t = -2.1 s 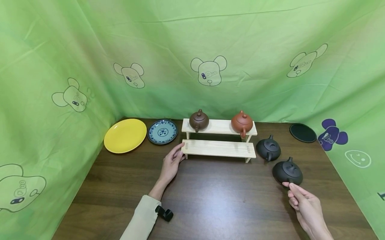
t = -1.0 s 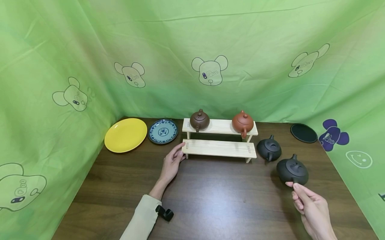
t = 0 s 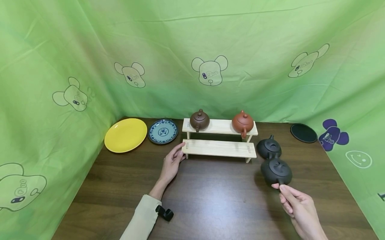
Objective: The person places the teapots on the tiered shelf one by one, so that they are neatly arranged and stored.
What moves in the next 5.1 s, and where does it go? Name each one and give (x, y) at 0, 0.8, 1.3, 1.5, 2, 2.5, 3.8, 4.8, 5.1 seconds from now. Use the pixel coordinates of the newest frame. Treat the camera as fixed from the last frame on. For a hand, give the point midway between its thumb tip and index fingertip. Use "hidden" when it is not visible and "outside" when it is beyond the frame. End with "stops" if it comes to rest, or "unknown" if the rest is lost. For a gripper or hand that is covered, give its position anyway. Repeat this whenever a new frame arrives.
black clay teapot: (276, 171) (260, 169) (250, 165) (246, 163) (233, 160) (226, 158) (209, 151) (202, 145) (201, 144)
right hand: (281, 188) (263, 187) (254, 183) (251, 182) (237, 177) (229, 174) (208, 164) (200, 157) (199, 155)

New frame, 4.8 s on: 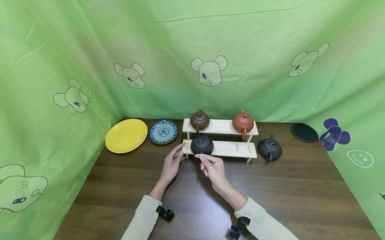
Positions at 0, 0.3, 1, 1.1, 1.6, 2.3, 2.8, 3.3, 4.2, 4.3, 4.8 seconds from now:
right hand: (200, 157) (199, 155) (198, 154) (198, 154) (198, 154) (204, 156) (214, 160) (228, 162) (246, 163) (249, 163) (267, 160)

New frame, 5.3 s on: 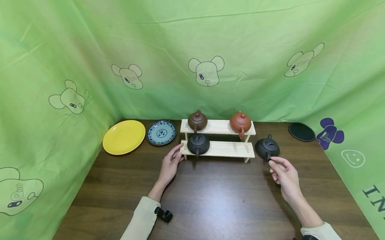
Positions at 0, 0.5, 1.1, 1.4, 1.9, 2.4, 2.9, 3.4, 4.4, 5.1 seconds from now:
black clay teapot: (267, 148) (267, 148) (267, 148) (267, 149) (268, 149) (268, 150) (272, 150) (273, 152) (258, 157) (246, 156)
right hand: (274, 161) (272, 162) (268, 158) (271, 158) (272, 159) (272, 160) (276, 160) (278, 165) (262, 172) (250, 171)

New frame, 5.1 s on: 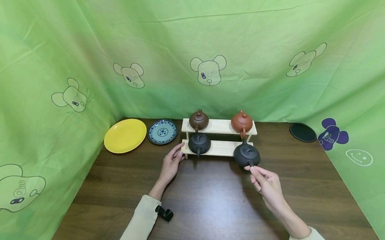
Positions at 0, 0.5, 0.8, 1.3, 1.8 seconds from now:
black clay teapot: (247, 155) (244, 152) (243, 149) stops
right hand: (251, 170) (248, 165) (247, 163) (246, 160) (245, 160)

